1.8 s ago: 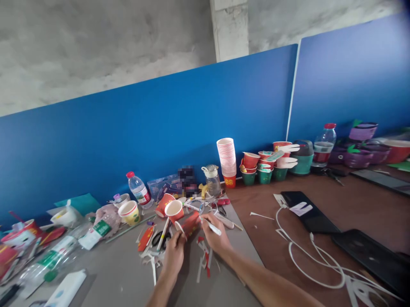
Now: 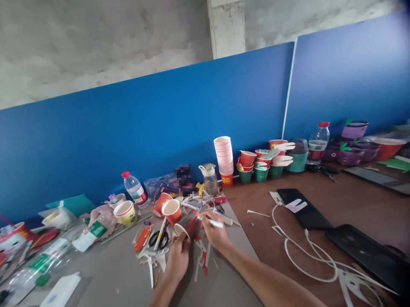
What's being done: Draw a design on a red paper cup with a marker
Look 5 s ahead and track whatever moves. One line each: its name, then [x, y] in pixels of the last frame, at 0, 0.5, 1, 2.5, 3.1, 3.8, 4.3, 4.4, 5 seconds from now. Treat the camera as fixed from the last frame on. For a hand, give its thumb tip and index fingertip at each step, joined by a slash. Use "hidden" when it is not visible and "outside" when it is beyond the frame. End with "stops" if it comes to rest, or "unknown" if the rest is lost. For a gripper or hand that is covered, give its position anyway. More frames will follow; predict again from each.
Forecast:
white marker with green tip: [211, 222] [216, 219] [220, 216] [217, 221] [206, 230] [206, 229] [210, 225] [204, 230] [209, 225]
right hand: [207, 215]/[203, 221] [208, 213]/[204, 219] [210, 212]/[206, 215] [206, 217]/[202, 223] [199, 225]/[196, 231] [199, 224]/[196, 233] [200, 221]/[199, 230] [198, 223]/[196, 232] [200, 221]/[198, 229]

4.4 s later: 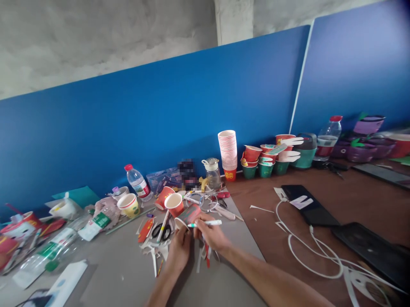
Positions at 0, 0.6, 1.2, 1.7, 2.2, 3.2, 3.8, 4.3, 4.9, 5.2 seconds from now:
white marker with green tip: [206, 223] [211, 219] [213, 216] [206, 220] [216, 211] [220, 209] [218, 212] [216, 212] [210, 217] [211, 216]
left hand: [190, 231]/[194, 232] [190, 231]/[194, 230] [190, 230]/[195, 226] [189, 230]/[194, 230] [193, 235]/[200, 232] [199, 243]/[203, 229] [200, 244]/[204, 230] [199, 243]/[204, 228] [199, 242]/[204, 230] [199, 243]/[204, 234]
right hand: [200, 217]/[198, 225] [202, 214]/[200, 222] [201, 213]/[200, 220] [200, 214]/[197, 222] [205, 208]/[202, 214] [211, 206]/[208, 212] [209, 209]/[207, 214] [208, 208]/[205, 213] [203, 212]/[201, 218] [204, 210]/[203, 217]

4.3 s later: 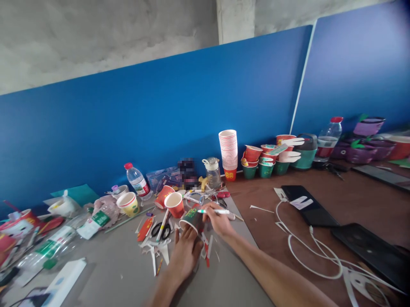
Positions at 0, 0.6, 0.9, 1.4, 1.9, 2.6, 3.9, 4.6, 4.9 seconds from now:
white marker with green tip: [215, 211] [209, 217] [210, 216] [217, 208] [211, 213] [215, 209] stops

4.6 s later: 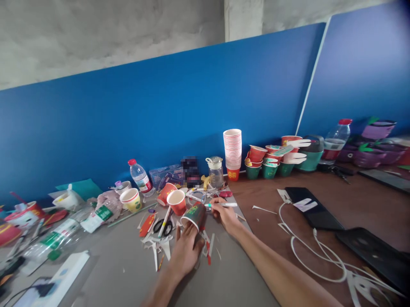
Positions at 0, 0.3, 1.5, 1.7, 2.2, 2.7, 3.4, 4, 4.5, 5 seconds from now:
white marker with green tip: [222, 206] [219, 207] [219, 204] [210, 211] [217, 206] [209, 212] [210, 210] [210, 212] [221, 207] [217, 205]
right hand: [210, 208]/[210, 209] [209, 208]/[209, 210] [207, 203]/[209, 210] [202, 207]/[205, 215] [205, 204]/[208, 212] [201, 209]/[205, 217] [204, 204]/[206, 214] [204, 205]/[205, 215] [208, 207]/[209, 208] [209, 204]/[208, 211]

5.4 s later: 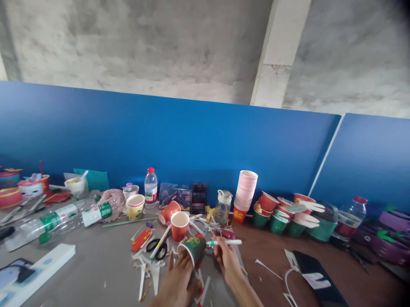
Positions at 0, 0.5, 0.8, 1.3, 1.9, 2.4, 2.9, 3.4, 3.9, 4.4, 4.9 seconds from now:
white marker with green tip: [225, 242] [210, 250] [215, 248] [219, 242] [211, 247] [222, 244] [210, 247] [221, 244] [211, 247] [215, 250] [221, 245]
left hand: [194, 285]/[200, 255] [194, 286]/[200, 256] [200, 288]/[201, 259] [199, 286]/[202, 256] [199, 285]/[204, 254] [198, 287]/[203, 255] [200, 274]/[204, 259] [202, 288]/[207, 258] [199, 284]/[203, 258] [200, 288]/[203, 264] [201, 289]/[202, 261]
right hand: [213, 237]/[211, 248] [208, 240]/[203, 250] [209, 239]/[205, 249] [211, 237]/[207, 247] [206, 240]/[202, 250] [211, 237]/[210, 251] [206, 240]/[203, 252] [211, 237]/[208, 246] [207, 240]/[205, 252] [207, 243]/[205, 249] [210, 240]/[209, 247]

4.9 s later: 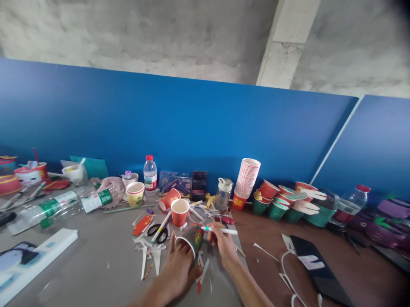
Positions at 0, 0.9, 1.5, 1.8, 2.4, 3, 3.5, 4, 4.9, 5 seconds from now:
white marker with green tip: [220, 230] [216, 236] [220, 235] [220, 236] [217, 240] [217, 239] [218, 237] [217, 237] [222, 237] [223, 236]
right hand: [210, 226]/[208, 232] [207, 229]/[205, 233] [209, 235]/[205, 234] [208, 234]/[205, 235] [208, 241]/[202, 238] [209, 240]/[203, 240] [210, 236]/[204, 234] [209, 236]/[203, 234] [212, 236]/[208, 235] [212, 236]/[208, 234]

